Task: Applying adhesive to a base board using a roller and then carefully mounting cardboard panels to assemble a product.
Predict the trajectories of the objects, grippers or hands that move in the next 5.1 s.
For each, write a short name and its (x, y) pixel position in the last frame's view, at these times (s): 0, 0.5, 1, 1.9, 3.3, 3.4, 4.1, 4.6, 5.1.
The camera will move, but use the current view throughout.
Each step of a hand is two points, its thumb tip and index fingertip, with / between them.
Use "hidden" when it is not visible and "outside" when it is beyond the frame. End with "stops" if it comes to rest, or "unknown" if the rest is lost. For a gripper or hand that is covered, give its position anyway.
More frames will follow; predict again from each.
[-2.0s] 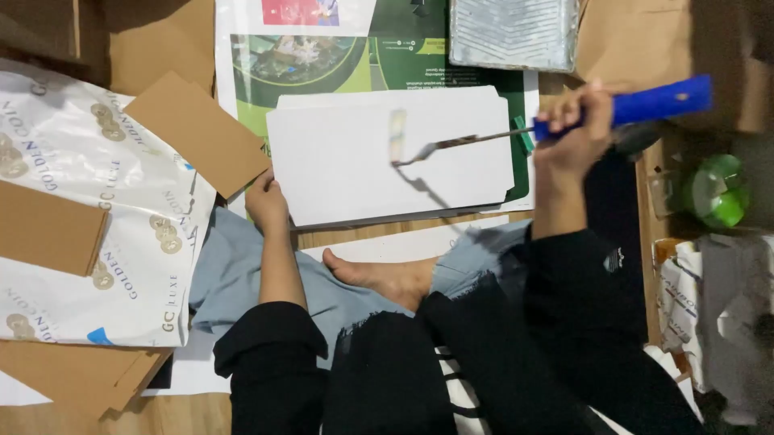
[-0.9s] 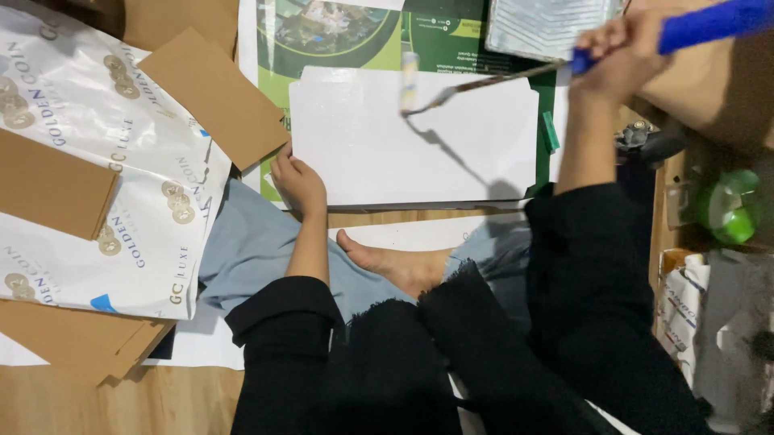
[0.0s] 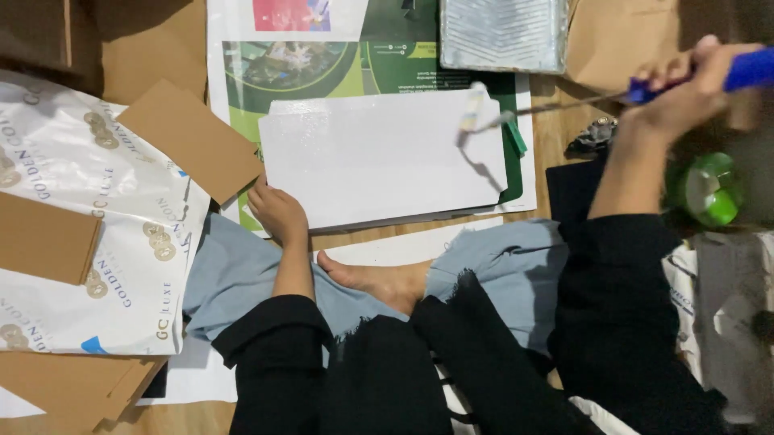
blue-handled glue roller: (659, 87) (690, 127) (646, 98) (538, 25) (637, 205) (573, 205) (700, 193) (700, 168) (685, 147)
right hand: (721, 42)/(694, 53) (744, 93)/(722, 115) (693, 67)/(730, 70) (533, 29)/(538, 21) (672, 176)/(705, 167) (596, 178)/(609, 188) (739, 167)/(742, 189) (762, 136)/(747, 155) (748, 122)/(739, 132)

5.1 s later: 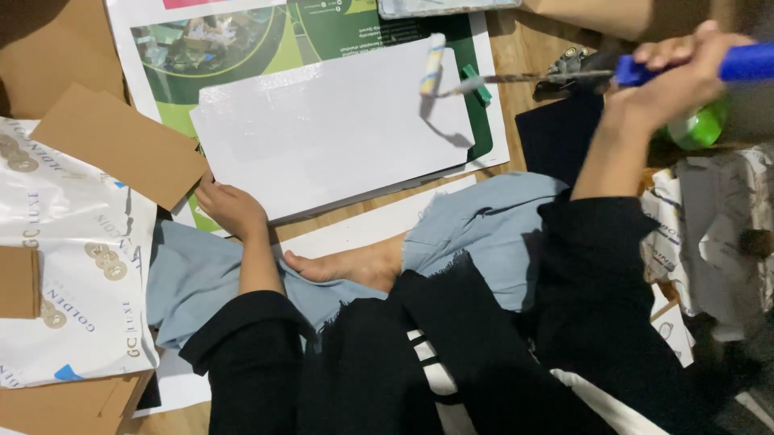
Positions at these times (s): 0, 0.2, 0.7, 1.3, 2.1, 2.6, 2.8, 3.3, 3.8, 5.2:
blue-handled glue roller: (645, 70) (638, 79) (673, 126) (590, 65) (515, 40) (515, 40) (515, 40) (519, 34) (633, 92) (356, 177)
small green plastic tool: (476, 85) (476, 85) (476, 85) (476, 85) (468, 69) (474, 42) (469, 38) stops
left hand: (213, 188)/(208, 172) (212, 187)/(207, 170) (214, 189)/(211, 171) (209, 185)/(206, 169) (213, 180)/(211, 171) (215, 181)/(210, 168) (215, 184)/(211, 170) (213, 182)/(210, 170) (217, 205)/(214, 194) (119, 191)/(130, 171)
right hand: (708, 30)/(699, 44) (695, 47)/(682, 53) (728, 89)/(716, 114) (676, 32)/(639, 49) (467, 80)/(471, 63) (477, 57)/(477, 54) (478, 64)/(473, 60) (556, 48)/(526, 63) (698, 82)/(686, 86) (355, 144)/(368, 158)

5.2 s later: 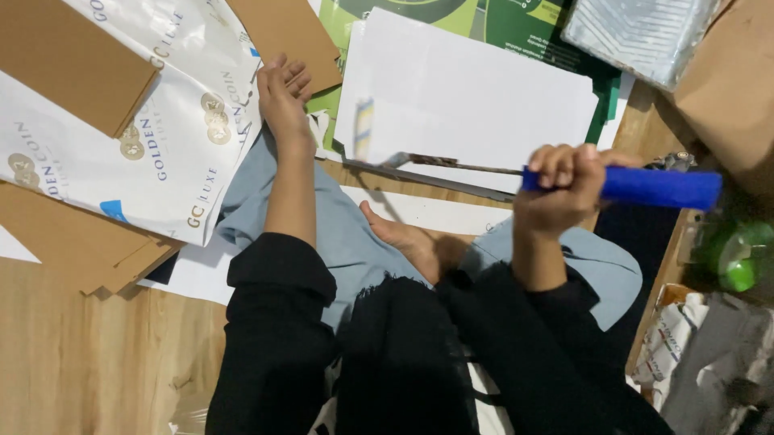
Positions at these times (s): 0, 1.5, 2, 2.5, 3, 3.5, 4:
blue-handled glue roller: (550, 180) (553, 43) (572, 121) (669, 179) (559, 201) (738, 264) (694, 242)
left hand: (275, 71)/(286, 57) (252, 75)/(270, 65) (268, 74)/(292, 64) (290, 75)/(315, 78) (309, 79)/(327, 89) (312, 79)/(330, 90) (306, 87)/(306, 87)
right hand: (579, 151)/(589, 170) outside/(605, 16) (618, 76)/(635, 91) (725, 149)/(751, 152) (585, 171)/(594, 185) outside (727, 223)/(719, 245)

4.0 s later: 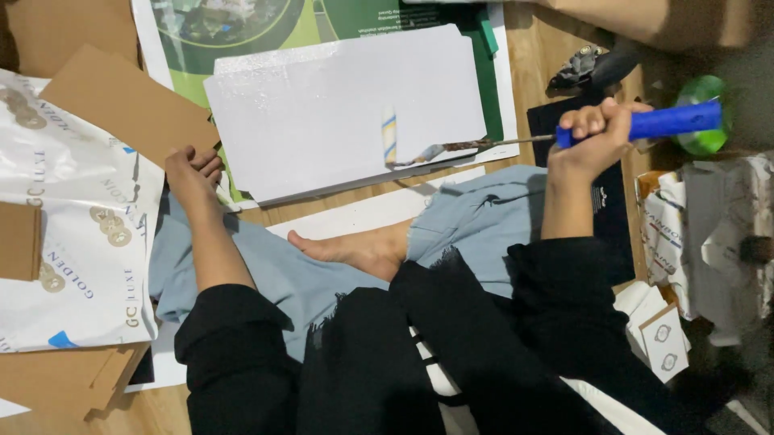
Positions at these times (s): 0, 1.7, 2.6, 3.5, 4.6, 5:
blue-handled glue roller: (580, 134) hidden outside (546, 77) stops
brown cardboard panel: (131, 106) (131, 106) (131, 106) (98, 77) (496, 58) (452, 79)
left hand: (182, 149)/(190, 148) (200, 139)/(211, 143) (192, 135)/(194, 134) (163, 144)/(146, 138) (489, 129)/(491, 117) (443, 130)/(426, 107)

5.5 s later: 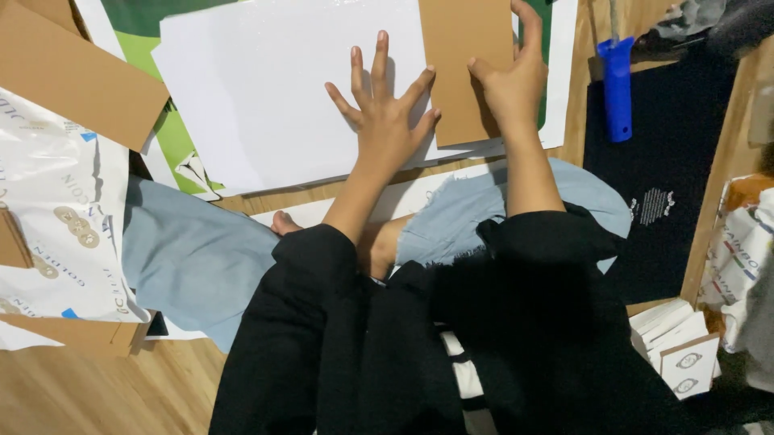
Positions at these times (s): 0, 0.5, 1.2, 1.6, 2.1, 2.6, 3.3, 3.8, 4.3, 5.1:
left hand: (434, 108)/(437, 76) (429, 108)/(434, 81) (412, 140)/(412, 132) (437, 141)/(435, 145) (436, 142)/(437, 151) (436, 143)/(436, 153) (439, 139)/(437, 149) (429, 160)/(432, 146) (437, 144)/(438, 149) (437, 141)/(438, 148)
right hand: (477, 63)/(510, 8) (475, 64)/(506, 11) (475, 64)/(512, 12) (477, 64)/(511, 12) (476, 63)/(514, 9) (476, 64)/(507, 14) (474, 63)/(511, 24) (474, 62)/(511, 31) (471, 64)/(517, 21) (472, 64)/(506, 28)

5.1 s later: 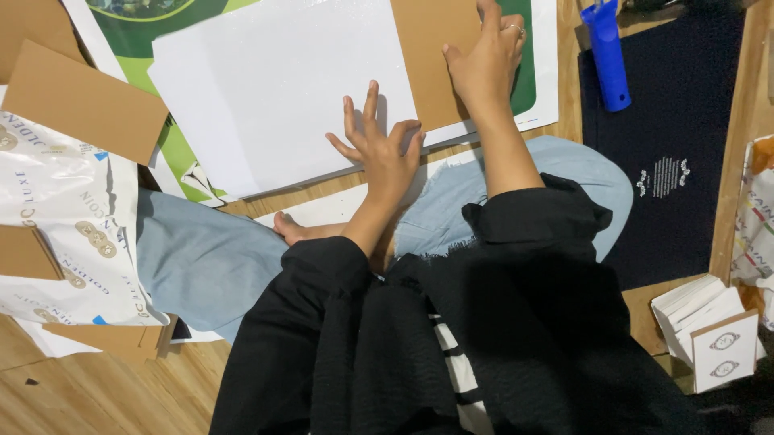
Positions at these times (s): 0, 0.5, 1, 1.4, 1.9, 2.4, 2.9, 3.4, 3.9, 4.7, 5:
left hand: (419, 128)/(421, 135) (418, 127)/(420, 134) (422, 127)/(421, 133) (424, 128)/(422, 135) (425, 126)/(422, 134) (428, 128)/(419, 137) (419, 71)/(426, 26) (408, 50)/(415, 35) (400, 135)/(391, 122) (420, 129)/(415, 131) (419, 132)/(415, 127)
right hand: (449, 48)/(478, 7) (450, 46)/(477, 12) (569, 36)/(594, 32) (496, 67)/(494, 65) (490, 73)/(491, 70) (478, 57)/(485, 43) (441, 71)/(447, 24) (444, 70)/(449, 26) (426, 109)/(449, 22) stops

